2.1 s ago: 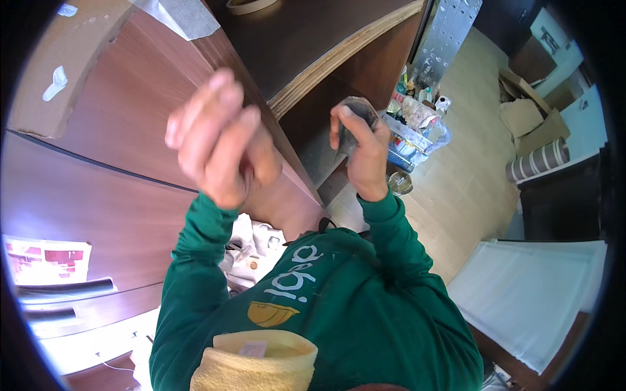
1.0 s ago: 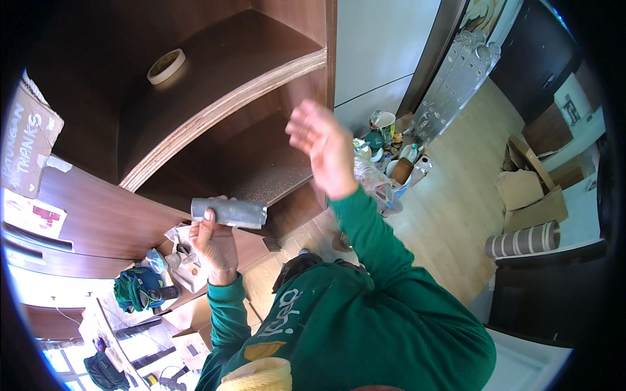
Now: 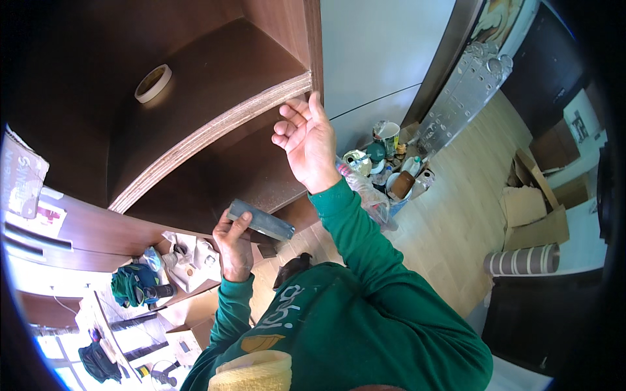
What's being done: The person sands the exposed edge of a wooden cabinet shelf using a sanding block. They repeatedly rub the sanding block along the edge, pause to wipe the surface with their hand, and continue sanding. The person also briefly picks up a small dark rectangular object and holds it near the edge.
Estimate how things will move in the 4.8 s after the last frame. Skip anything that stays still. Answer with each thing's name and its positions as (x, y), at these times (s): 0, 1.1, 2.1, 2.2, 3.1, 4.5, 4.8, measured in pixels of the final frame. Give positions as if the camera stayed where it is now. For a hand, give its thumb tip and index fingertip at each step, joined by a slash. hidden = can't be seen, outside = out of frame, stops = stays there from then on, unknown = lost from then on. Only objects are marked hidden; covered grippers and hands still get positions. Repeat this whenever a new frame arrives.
dark grey sandpaper sheet: (261, 220) (284, 250) (266, 120) (267, 117) (282, 127) (252, 213) (252, 220)
left hand: (244, 215)/(245, 206) (266, 249)/(268, 244) (270, 132)/(270, 103) (270, 129)/(269, 98) (284, 139)/(272, 105) (266, 212)/(243, 197) (264, 219)/(241, 206)
right hand: (315, 96)/(292, 108) (293, 91)/(289, 98) (293, 79)/(308, 72) (301, 72)/(308, 72) (295, 76)/(304, 71) (310, 81)/(316, 74) (326, 89)/(330, 79)

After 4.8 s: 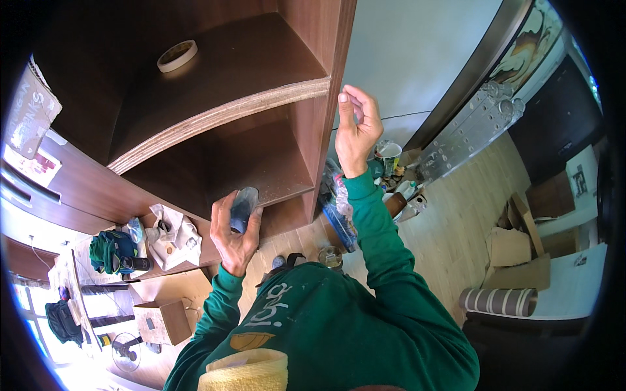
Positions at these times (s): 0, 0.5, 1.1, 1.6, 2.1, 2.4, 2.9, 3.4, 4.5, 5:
dark grey sandpaper sheet: (244, 208) (245, 216) (251, 211) (251, 215) (251, 219) (252, 219) (251, 220) (241, 201) (314, 108) (314, 103)
left hand: (256, 210)/(237, 192) (258, 217)/(238, 201) (263, 213)/(244, 198) (264, 217)/(245, 201) (265, 220)/(246, 207) (265, 220)/(247, 208) (264, 221)/(246, 208) (238, 188)/(234, 180) (312, 102)/(312, 99) (312, 102)/(313, 98)
right hand: (341, 97)/(347, 89) (334, 90)/(333, 78) (334, 99)/(330, 90) (341, 102)/(344, 94) (348, 82)/(344, 85) (339, 87)/(348, 76) (331, 83)/(328, 74) (335, 96)/(345, 87) (336, 90)/(322, 86) (336, 91)/(322, 85)

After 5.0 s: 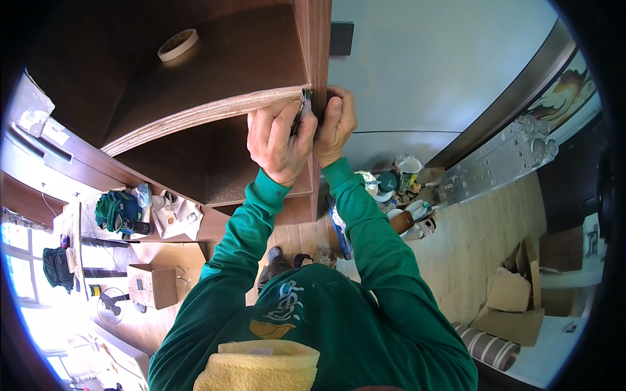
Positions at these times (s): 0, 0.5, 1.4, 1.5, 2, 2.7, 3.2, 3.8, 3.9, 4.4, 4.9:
dark grey sandpaper sheet: (302, 110) (293, 146) (242, 173) (254, 161) (284, 139) (318, 151) (316, 149) (317, 152) (321, 151) (321, 156) (328, 142)
left hand: (302, 108)/(299, 105) (296, 141)/(293, 139) (254, 173)/(239, 160) (264, 162)/(247, 147) (288, 132)/(282, 124) (308, 98)/(309, 100) (299, 98)/(304, 104) (304, 96)/(307, 104) (304, 96)/(308, 107) (303, 100)/(307, 111) (297, 92)/(303, 101)
right hand: (335, 98)/(324, 89) (341, 99)/(327, 90) (320, 99)/(328, 81) (316, 91)/(329, 75) (342, 91)/(328, 82) (332, 87)/(321, 78) stops

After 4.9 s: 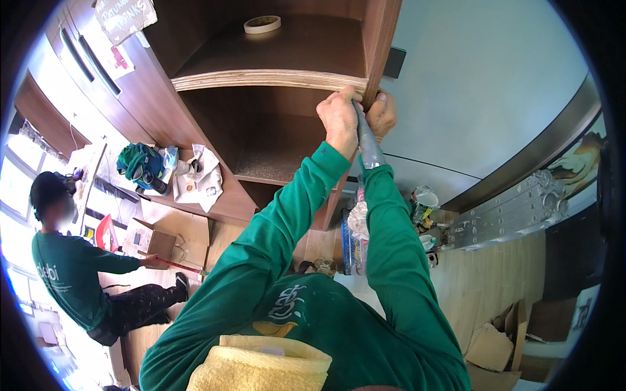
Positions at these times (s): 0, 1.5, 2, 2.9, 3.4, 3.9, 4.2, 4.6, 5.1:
dark grey sandpaper sheet: (367, 137) (200, 153) (208, 176) (202, 128) (201, 100) (199, 98) (196, 98) (194, 97) (211, 109)
left hand: (352, 90)/(355, 98) (174, 143)/(189, 140) (203, 180)/(205, 170) (194, 145)/(195, 140) (216, 130)/(213, 118) stops
right hand: (381, 94)/(371, 90) (199, 157)/(206, 148) (205, 167)/(211, 163) (204, 120)/(213, 114) (199, 91)/(203, 89) (199, 88)/(199, 87) (197, 87)/(199, 87) (195, 85)/(197, 86) (208, 101)/(214, 100)

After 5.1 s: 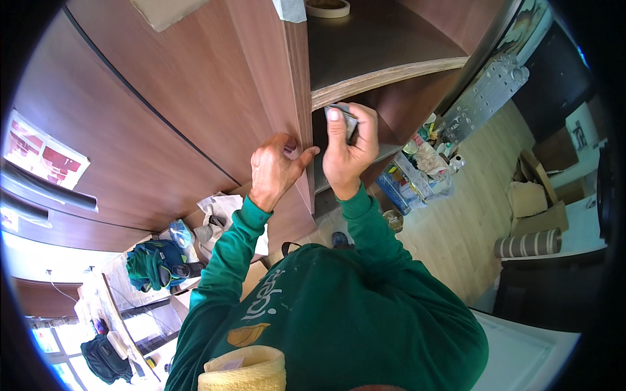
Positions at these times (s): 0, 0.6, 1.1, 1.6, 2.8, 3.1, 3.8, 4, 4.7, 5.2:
dark grey sandpaper sheet: (345, 122) (338, 119) (335, 120) (332, 123) (374, 162) (368, 156) (373, 155) (369, 161) (281, 270) (246, 265)
right hand: (331, 114)/(340, 110) (322, 105)/(332, 103) (316, 103)/(329, 102) (315, 103)/(328, 101) (373, 141)/(375, 124) (376, 133)/(370, 124) (371, 134)/(362, 130) (368, 141)/(356, 140) (289, 249)/(289, 249) (318, 238)/(321, 239)

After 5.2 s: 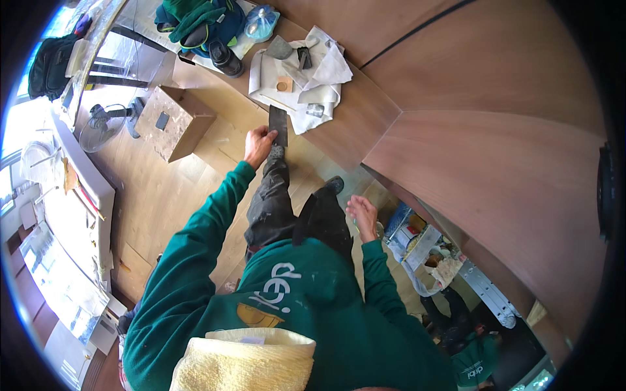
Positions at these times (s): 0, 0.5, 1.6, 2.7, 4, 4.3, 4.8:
dark grey sandpaper sheet: (278, 125) (314, 75) (318, 81) (318, 81) (318, 81) (318, 81) hidden
small worn whitish-grey sandpaper piece: (315, 109) (315, 109) (313, 118) (421, 242) (521, 248) (517, 249) (463, 263)
left hand: (274, 133)/(271, 138) (309, 76)/(308, 82) (311, 123)/(308, 126) (409, 274)/(422, 257) (359, 198)/(352, 183) (358, 195)/(353, 181) (505, 249)/(509, 239)
right hand: (352, 197)/(350, 197) (315, 219)/(315, 220) (317, 205)/(315, 204) (443, 260)/(441, 246) (539, 259)/(535, 268) (536, 260)/(532, 270) (481, 276)/(475, 271)

